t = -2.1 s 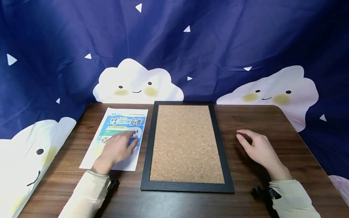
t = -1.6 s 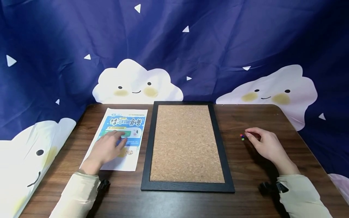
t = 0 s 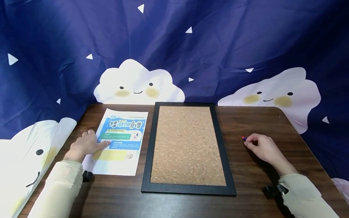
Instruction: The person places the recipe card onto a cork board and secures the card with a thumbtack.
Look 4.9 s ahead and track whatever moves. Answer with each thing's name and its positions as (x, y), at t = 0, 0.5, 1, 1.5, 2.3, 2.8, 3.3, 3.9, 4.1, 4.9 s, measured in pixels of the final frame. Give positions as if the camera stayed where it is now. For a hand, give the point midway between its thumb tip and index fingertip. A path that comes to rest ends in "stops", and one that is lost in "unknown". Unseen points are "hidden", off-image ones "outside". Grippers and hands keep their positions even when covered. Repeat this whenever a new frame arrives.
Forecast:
colorful printed recipe card: (117, 141) (120, 143) (116, 142) (114, 136) (139, 135) (158, 136) (172, 139) (182, 140) (183, 140) (186, 141)
green thumbtack: hidden (245, 143) (245, 143) (243, 141) (237, 137) (230, 136) (224, 133) (217, 131) (215, 131) (210, 129)
left hand: (104, 138) (100, 140) (95, 137) (93, 134) (120, 133) (139, 134) (152, 136) (162, 135) (163, 135) (165, 133)
right hand: (249, 143) (249, 145) (249, 144) (247, 141) (241, 137) (235, 136) (229, 133) (223, 131) (221, 131) (214, 129)

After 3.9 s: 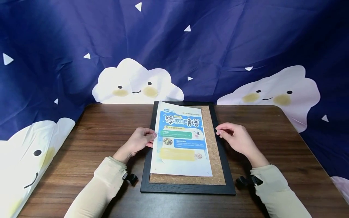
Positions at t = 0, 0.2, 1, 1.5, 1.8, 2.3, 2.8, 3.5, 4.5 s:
green thumbtack: (216, 131) (214, 131) (209, 129) (203, 126) (200, 125) (194, 123) (191, 122) (180, 120) (169, 116)
left hand: (161, 135) (163, 135) (164, 133) (166, 136) (168, 137) (174, 142) unknown
right hand: (222, 130) (220, 130) (213, 129) (207, 126) (205, 125) (198, 123) (194, 122) (184, 121) (173, 114)

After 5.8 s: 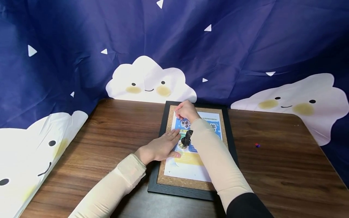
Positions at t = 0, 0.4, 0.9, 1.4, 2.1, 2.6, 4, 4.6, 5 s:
right hand: (180, 112) (180, 113) (181, 114) (182, 115) (188, 119) (195, 126) (240, 139) (263, 140) (265, 144)

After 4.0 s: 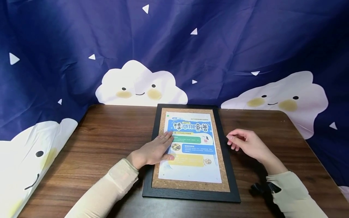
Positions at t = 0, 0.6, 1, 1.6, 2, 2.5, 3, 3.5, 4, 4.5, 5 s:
purple thumbtack: (249, 143) (249, 143) (249, 143) (248, 142) (249, 142) (239, 135) (228, 129) (222, 125) (217, 122) (212, 119) (208, 118)
right hand: (231, 138) (253, 138) (254, 141) (252, 143) (253, 142) (243, 135) (234, 129) (226, 124) (221, 121) (215, 119) (212, 117)

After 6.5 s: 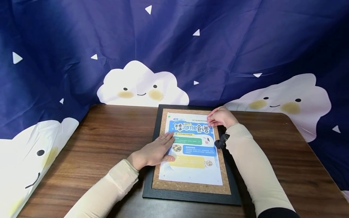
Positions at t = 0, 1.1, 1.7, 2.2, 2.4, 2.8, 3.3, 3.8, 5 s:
right hand: (211, 119) (211, 120) (213, 118) (219, 121) (222, 124) (233, 129) (247, 136) (253, 143) (255, 146)

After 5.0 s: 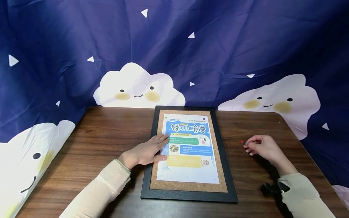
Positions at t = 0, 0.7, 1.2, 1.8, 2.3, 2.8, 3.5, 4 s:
blue thumbtack: (245, 145) (236, 146) (228, 146) (218, 148) (212, 149) (202, 153) (184, 160) (170, 170)
right hand: (249, 145) (241, 145) (232, 146) (223, 148) (216, 150) (206, 153) (188, 160) (174, 170)

